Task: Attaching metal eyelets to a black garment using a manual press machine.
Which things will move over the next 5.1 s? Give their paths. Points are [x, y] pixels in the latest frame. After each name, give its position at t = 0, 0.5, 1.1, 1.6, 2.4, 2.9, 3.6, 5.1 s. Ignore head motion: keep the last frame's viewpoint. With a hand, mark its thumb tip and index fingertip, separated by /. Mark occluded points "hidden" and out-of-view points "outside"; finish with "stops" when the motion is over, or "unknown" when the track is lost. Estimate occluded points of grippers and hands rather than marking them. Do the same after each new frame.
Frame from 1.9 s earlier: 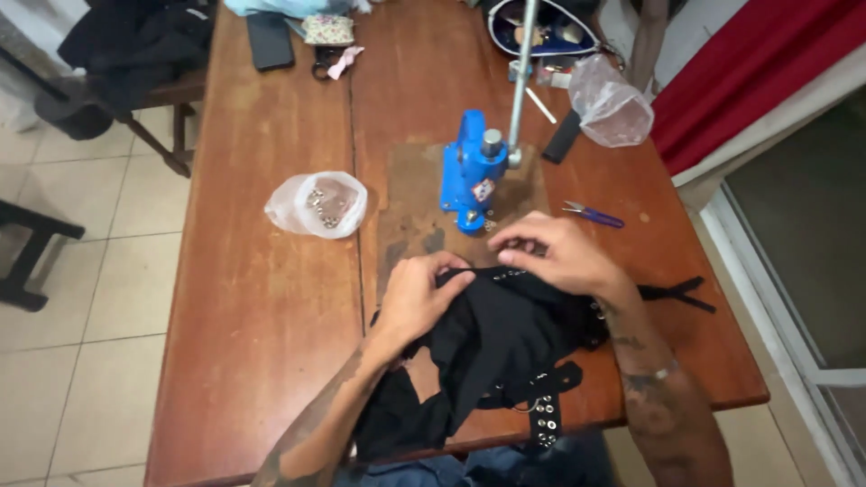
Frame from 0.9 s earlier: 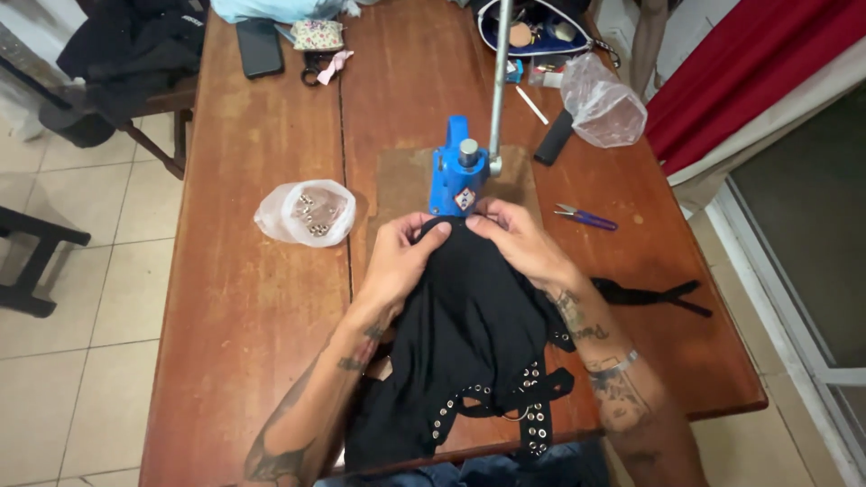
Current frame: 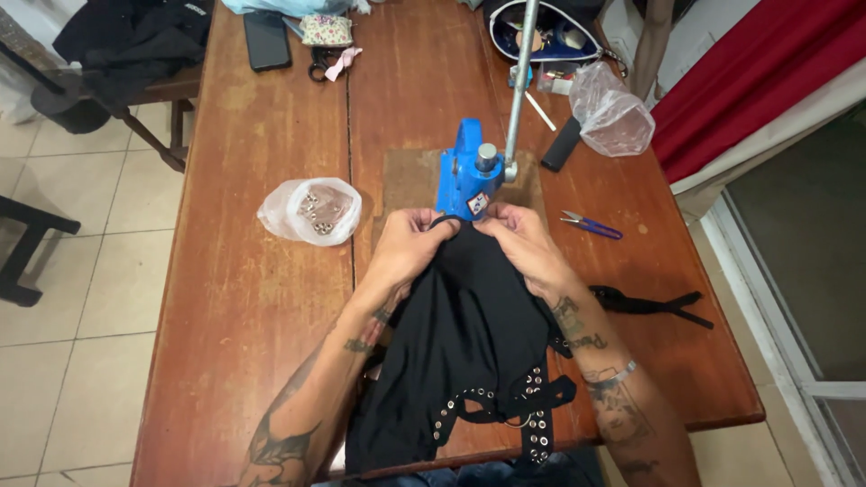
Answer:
left hand: [455, 225]/[450, 233] [460, 223]/[452, 232] [453, 229]/[447, 232] [468, 231]/[465, 218] [470, 231]/[460, 220] [468, 233]/[458, 222] [469, 232]/[460, 219] [470, 232]/[463, 215]
right hand: [467, 221]/[467, 223] [465, 222]/[467, 221] [469, 222]/[473, 224] [473, 224]/[477, 227] [489, 222]/[503, 207] [532, 212]/[540, 204] [541, 215]/[546, 214] [465, 226]/[480, 219]

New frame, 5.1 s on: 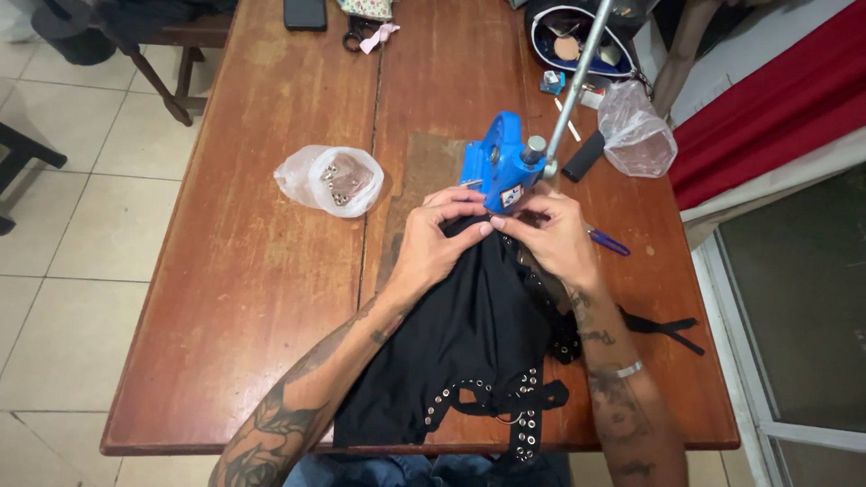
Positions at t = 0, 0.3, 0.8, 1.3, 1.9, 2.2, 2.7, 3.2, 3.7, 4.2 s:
black garment with eyelets: [463, 338] [462, 340] [461, 334] [470, 332] [461, 371] [442, 302] [477, 375] [464, 319] stops
metal press lever with blue grip: [582, 70] [582, 70] [582, 70] [599, 44] [612, 283] [542, 275] [583, 209] [587, 56] stops
left hand: [493, 228]/[488, 211] [493, 230]/[488, 212] [485, 232]/[480, 189] outside [670, 377]/[674, 337] [553, 437]/[551, 417] [611, 359]/[592, 296] [538, 9]/outside [455, 220]/[448, 221] [454, 208]/[442, 215]
right hand: [489, 221]/[504, 217] [484, 220]/[508, 215] [488, 221]/[499, 211] [489, 225]/[486, 211] [492, 234]/[491, 211] [495, 223]/[495, 201] [510, 222]/[500, 208] [499, 240]/[485, 211] [478, 216]/[486, 218] [498, 231]/[498, 225]

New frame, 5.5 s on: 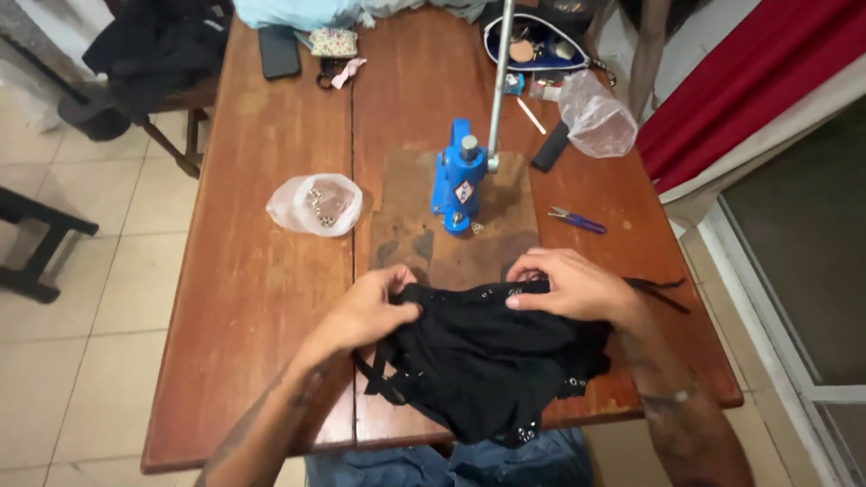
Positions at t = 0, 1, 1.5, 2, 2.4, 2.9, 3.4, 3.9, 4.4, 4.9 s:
black garment with eyelets: [487, 352] [488, 350] [481, 338] [481, 358] [478, 364] [470, 360] [469, 358] [480, 345] stops
left hand: [412, 312]/[415, 299] [430, 296]/[428, 288] [422, 271]/[429, 261] [431, 283]/[417, 280] [434, 284]/[413, 286] [432, 282]/[415, 281] [431, 281]/[420, 271] [434, 279]/[432, 274] stops
right hand: [511, 307]/[513, 285] [514, 218]/[505, 203] [480, 278]/[481, 281] [315, 219]/[307, 206] [333, 220]/[329, 211] [329, 217]/[327, 215] [339, 211]/[340, 209] [474, 210]/[479, 213] [465, 210]/[475, 211] [464, 210]/[476, 209]

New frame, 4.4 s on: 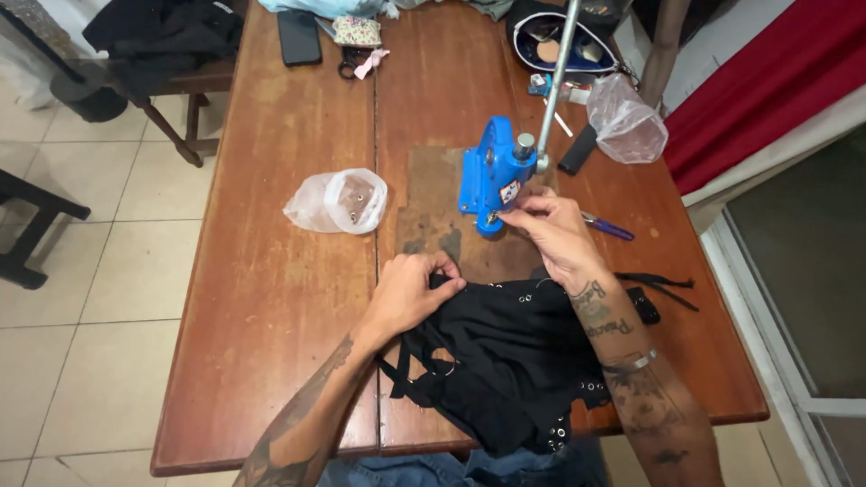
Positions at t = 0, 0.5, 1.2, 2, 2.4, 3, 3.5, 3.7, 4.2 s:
black garment with eyelets: [503, 352] [503, 352] [511, 349] [527, 351] [526, 349] [524, 351] [528, 360] [536, 357] [520, 365]
left hand: [461, 285]/[455, 280] [461, 284]/[455, 280] [461, 265]/[458, 263] [497, 260]/[495, 265] [496, 262]/[496, 270] [495, 261]/[495, 269] [516, 272]/[510, 278] [534, 306]/[524, 295] [520, 308]/[514, 299]
right hand: [494, 214]/[504, 216] [492, 214]/[504, 214] [512, 274]/[515, 271] [537, 267]/[516, 262] [532, 255]/[519, 269] [535, 286]/[528, 259] [584, 300]/[589, 298] [605, 286]/[605, 284] [546, 312]/[539, 293]

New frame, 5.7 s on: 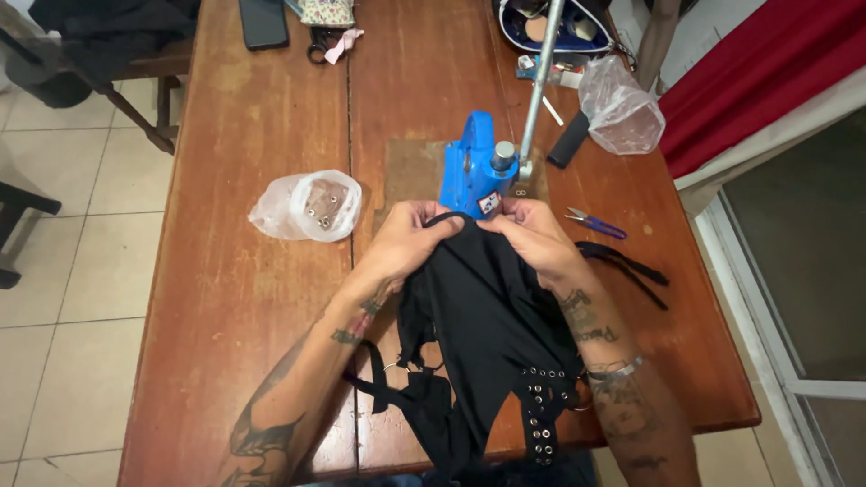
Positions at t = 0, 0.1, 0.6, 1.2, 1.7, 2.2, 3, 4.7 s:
metal press lever with blue grip: [543, 70] [543, 70] [543, 70] [543, 70] [543, 70] [543, 70] [543, 70] [644, 93]
left hand: [465, 222]/[460, 226] [462, 223]/[456, 228] [462, 229]/[471, 215] [474, 233]/[469, 218] [474, 232]/[469, 218] [474, 230]/[469, 213] [474, 232]/[471, 211] outside/[731, 35]
right hand: [473, 219]/[475, 220] [473, 218]/[474, 220] [481, 228]/[492, 214] [538, 199]/[558, 188] [556, 219]/[555, 212] [557, 214]/[559, 214] [479, 217]/[484, 221] [474, 220]/[474, 205]

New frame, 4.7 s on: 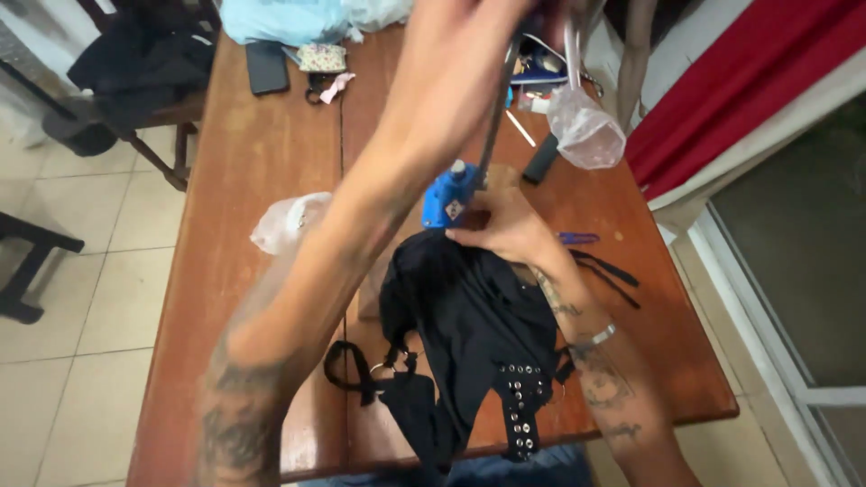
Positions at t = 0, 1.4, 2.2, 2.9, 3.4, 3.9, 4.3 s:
black garment with eyelets: [463, 327] [466, 327] [469, 320] [508, 360] [486, 355] [490, 367] [495, 362]
metal press lever with blue grip: [499, 101] [490, 69] [493, 80] stops
left hand: outside/[554, 61] outside [419, 218]/[416, 236] [439, 316]/[412, 339] [420, 290]/[402, 274] [429, 294]/[420, 290] [425, 294]/[417, 292]
right hand: [452, 232]/[452, 219] [471, 251]/[469, 239] [459, 234]/[462, 233] [595, 266]/[607, 250] [439, 267]/[428, 253] [325, 238]/[328, 233] [328, 233]/[326, 230]

